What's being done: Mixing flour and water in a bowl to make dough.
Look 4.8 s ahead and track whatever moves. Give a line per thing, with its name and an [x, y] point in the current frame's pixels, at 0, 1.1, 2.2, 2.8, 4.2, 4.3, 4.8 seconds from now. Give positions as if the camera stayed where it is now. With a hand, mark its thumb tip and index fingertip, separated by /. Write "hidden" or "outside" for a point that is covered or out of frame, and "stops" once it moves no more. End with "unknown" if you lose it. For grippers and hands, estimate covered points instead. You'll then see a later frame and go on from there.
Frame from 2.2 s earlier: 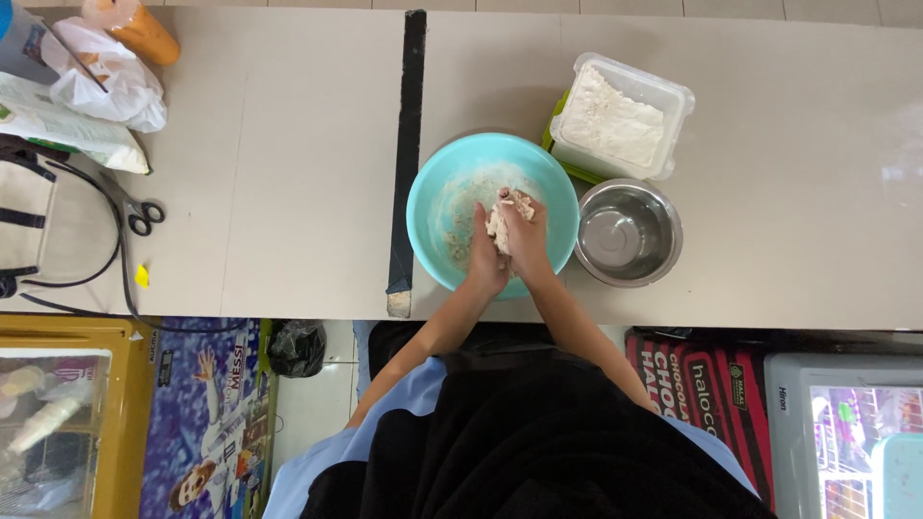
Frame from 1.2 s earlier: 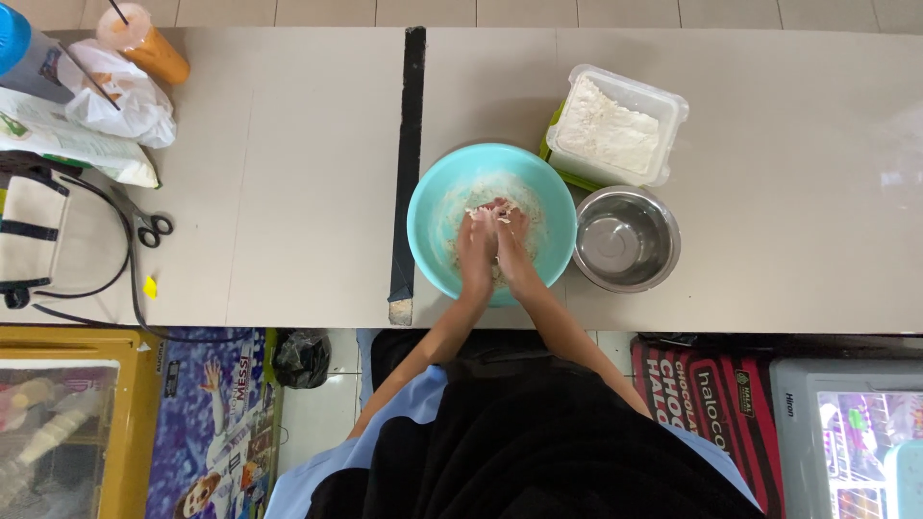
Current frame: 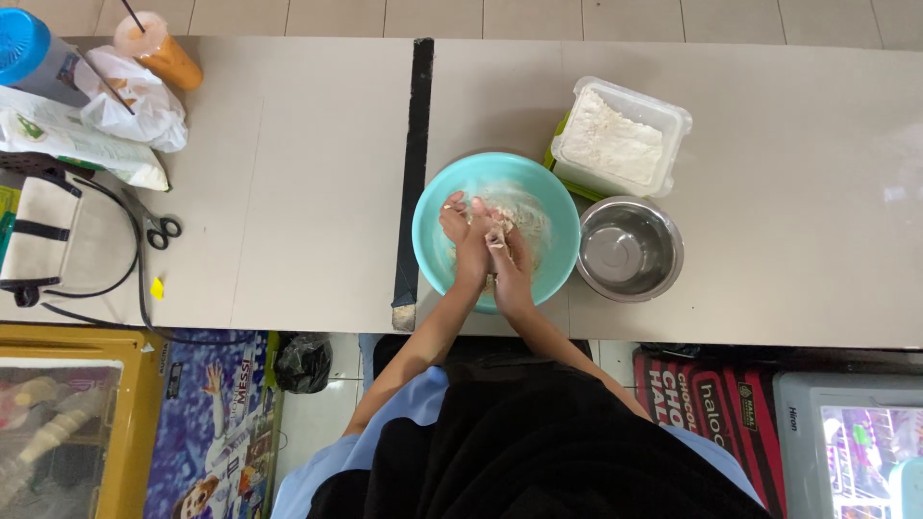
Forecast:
lump of dough: [493, 235] [481, 233] [509, 255] [493, 236] [459, 228] [495, 233] [505, 236]
left hand: [484, 201]/[465, 197] [490, 228]/[489, 215] [474, 222]/[492, 212] [498, 234]/[501, 219] [466, 210]/[480, 216] [471, 217]/[474, 203] [506, 227]/[493, 191]
right hand: [492, 239]/[493, 215] [520, 234]/[514, 208] [513, 218]/[512, 215] [511, 224]/[498, 210] [527, 225]/[510, 218] [524, 228]/[509, 231] [495, 233]/[492, 215]

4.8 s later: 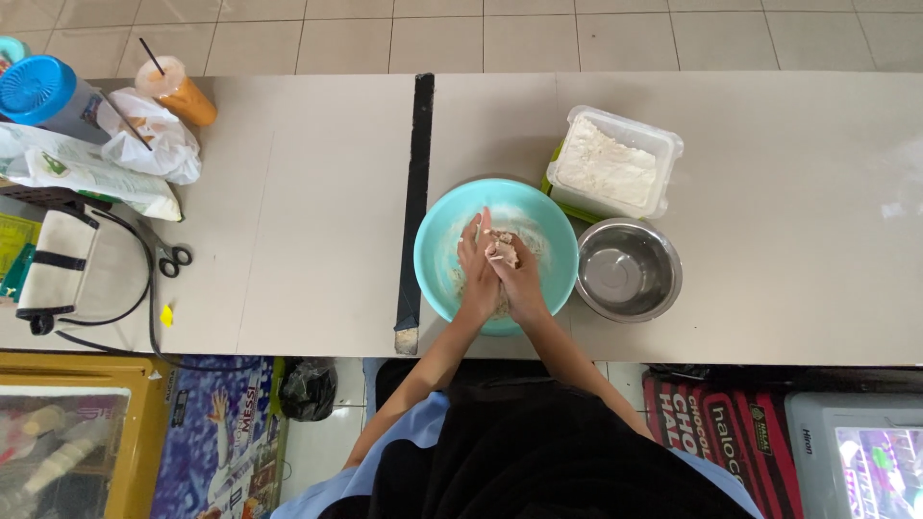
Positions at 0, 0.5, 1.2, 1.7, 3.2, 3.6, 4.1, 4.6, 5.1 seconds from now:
lump of dough: [502, 254] [495, 261] [464, 258] [468, 262] [457, 246] [454, 244] [450, 246] [460, 255] [460, 255]
left hand: [501, 245]/[489, 211] [491, 242]/[500, 222] [473, 244]/[480, 233] [451, 241]/[467, 233] [435, 221]/[446, 211] [425, 225]/[444, 213] [416, 228]/[445, 216] [444, 232]/[459, 236] [479, 283]/[465, 242]
right hand: [492, 252]/[489, 234] [496, 249]/[495, 236] [524, 242]/[515, 240] [494, 266]/[498, 230] [514, 268]/[504, 256] [480, 310]/[478, 300] [465, 311]/[456, 299] [500, 317]/[493, 286] [503, 324]/[491, 313]

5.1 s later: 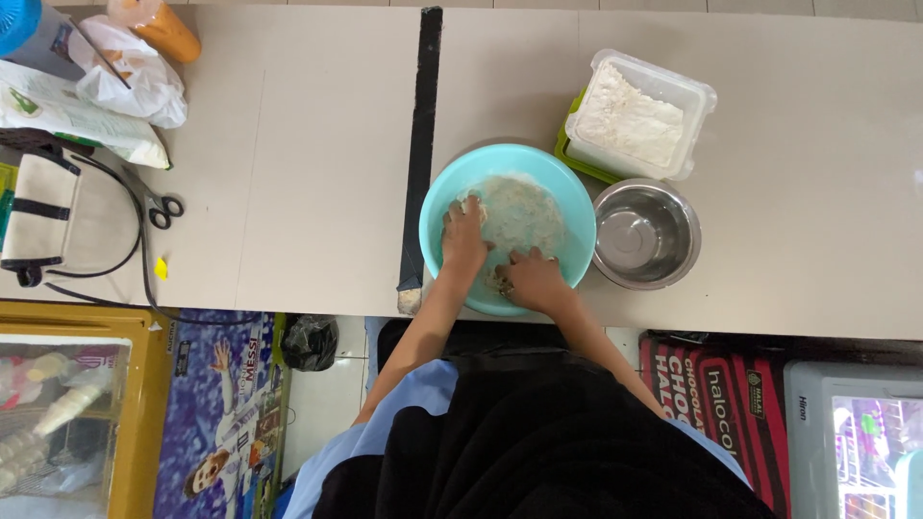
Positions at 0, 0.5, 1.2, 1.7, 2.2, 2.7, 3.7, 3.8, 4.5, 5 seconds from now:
lump of dough: [470, 213] [471, 216] [516, 223] [488, 232] [494, 226] [511, 221] [501, 218] [498, 219] [502, 225] [511, 227]
left hand: [489, 245]/[477, 200] [489, 244]/[474, 201] [482, 207]/[519, 205] [461, 200]/[493, 202] [457, 208]/[493, 207] [497, 208]/[502, 186] [498, 208]/[512, 196] [498, 210]/[509, 196] [487, 203]/[504, 202] [507, 205]/[516, 219]
right hand: [513, 288]/[501, 276] [519, 275]/[515, 270] [521, 216]/[521, 206] [492, 252]/[485, 234] [521, 208]/[506, 195] [511, 217]/[500, 203] [510, 218]/[511, 196] [506, 220]/[520, 184] [548, 208]/[540, 230] [543, 210]/[513, 206]

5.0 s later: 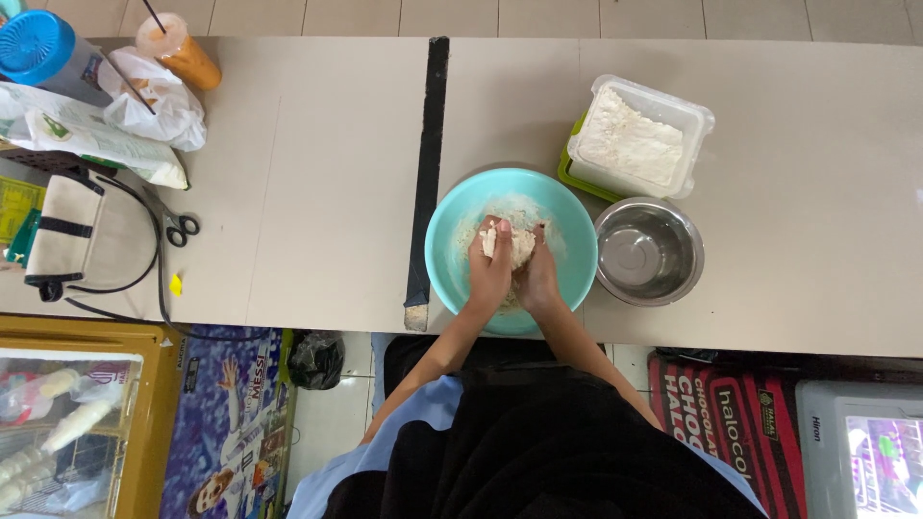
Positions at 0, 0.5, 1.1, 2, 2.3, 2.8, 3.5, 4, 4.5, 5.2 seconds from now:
lump of dough: [508, 245] [517, 241] [511, 256] [521, 260] [517, 243] [528, 240] [503, 238] [487, 231] [485, 233] [511, 261]
clear plastic flour container: [640, 138] [640, 138] [640, 138] [640, 138] [640, 138] [640, 138] [640, 138] [640, 138] [633, 139] [549, 120]
lime green plastic lid: [586, 161] [586, 161] [586, 161] [586, 161] [586, 161] [586, 161] [586, 161] [586, 161] [586, 169] [542, 162]
left hand: [503, 223]/[511, 237] [514, 241]/[520, 225] [489, 229]/[513, 209] [523, 251]/[528, 240] [512, 235]/[506, 205] [530, 248]/[521, 210] [522, 241]/[519, 224] [505, 231]/[498, 218] [504, 236]/[491, 218] [532, 272]/[520, 244]
right hand: [539, 228]/[511, 225] [523, 223]/[511, 240] [520, 248]/[521, 232] [540, 223]/[507, 223] [521, 236]/[508, 232] [531, 241]/[543, 223] [539, 231]/[554, 223] [539, 254]/[539, 244] [664, 160]/[682, 166] [588, 139]/[595, 135]

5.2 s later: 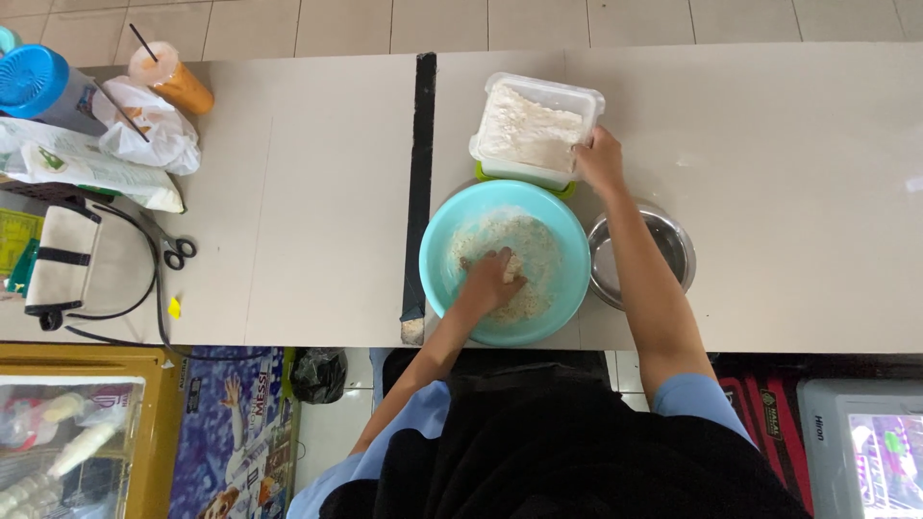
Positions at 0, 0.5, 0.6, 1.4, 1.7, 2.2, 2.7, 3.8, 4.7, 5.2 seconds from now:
clear plastic flour container: [537, 130] [599, 94] [629, 102] [617, 151] [602, 149] stops
lime green plastic lid: [525, 170] [506, 150] [506, 150] [506, 150] [506, 150] [506, 150] [480, 158] [480, 154] [488, 164] [488, 164]
right hand: [575, 146]/[582, 142] [645, 116]/[648, 110] [674, 124]/[677, 117] [663, 162]/[668, 163] [639, 157]/[652, 153] [473, 179]/[470, 174] [444, 198]/[450, 197] [467, 179]/[450, 182] [546, 160]/[558, 152] [569, 169]/[569, 153]

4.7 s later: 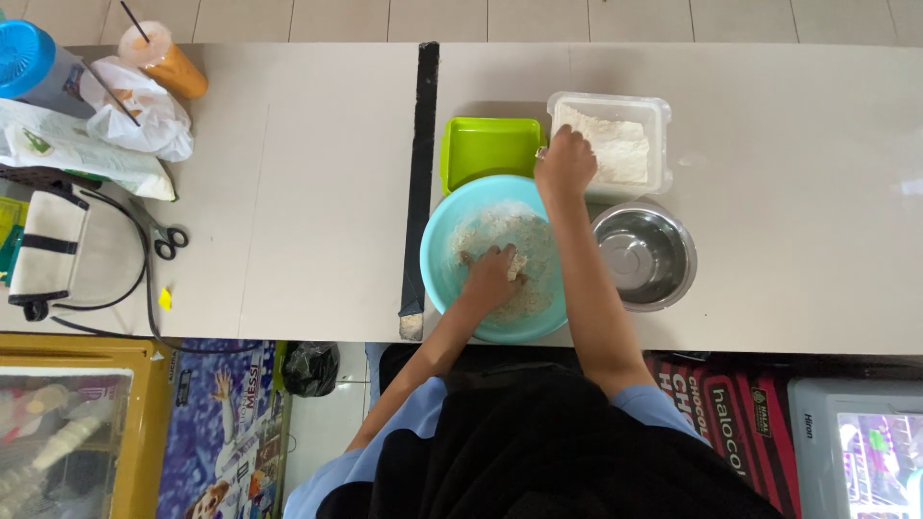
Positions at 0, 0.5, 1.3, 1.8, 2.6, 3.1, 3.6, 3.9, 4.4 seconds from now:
lump of dough: [509, 265] [511, 259] [504, 249] [505, 249] [511, 251] [505, 260] [507, 252] [501, 240] [525, 235]
left hand: [523, 280]/[513, 249] [529, 269]/[513, 245] [481, 223]/[515, 220] [511, 244]/[514, 235] [485, 230]/[495, 215] [478, 232]/[510, 221] [515, 244]/[517, 240] [500, 229]/[496, 219] [518, 239]/[517, 223]
right hand: [546, 153]/[559, 144] [570, 162]/[570, 146] [518, 235]/[504, 226] [505, 235]/[499, 215] [504, 248]/[497, 237] [517, 244]/[506, 231] [532, 234]/[522, 219] [513, 251]/[510, 227] [530, 236]/[532, 216]

